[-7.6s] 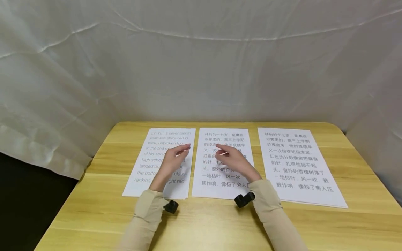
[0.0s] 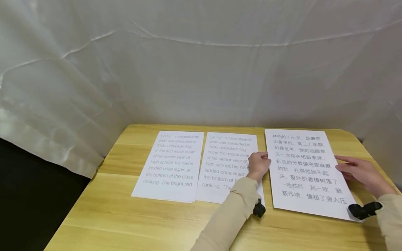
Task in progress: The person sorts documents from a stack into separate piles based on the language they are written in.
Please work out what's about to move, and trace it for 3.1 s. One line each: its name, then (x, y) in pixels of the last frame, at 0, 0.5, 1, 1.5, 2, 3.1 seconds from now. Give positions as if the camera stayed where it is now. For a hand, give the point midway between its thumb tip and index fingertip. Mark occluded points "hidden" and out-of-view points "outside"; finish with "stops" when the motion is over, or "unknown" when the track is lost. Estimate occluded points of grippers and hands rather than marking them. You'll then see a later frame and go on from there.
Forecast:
right hand: (334, 161) (339, 160) (341, 159) (339, 160) (342, 162) (274, 158)

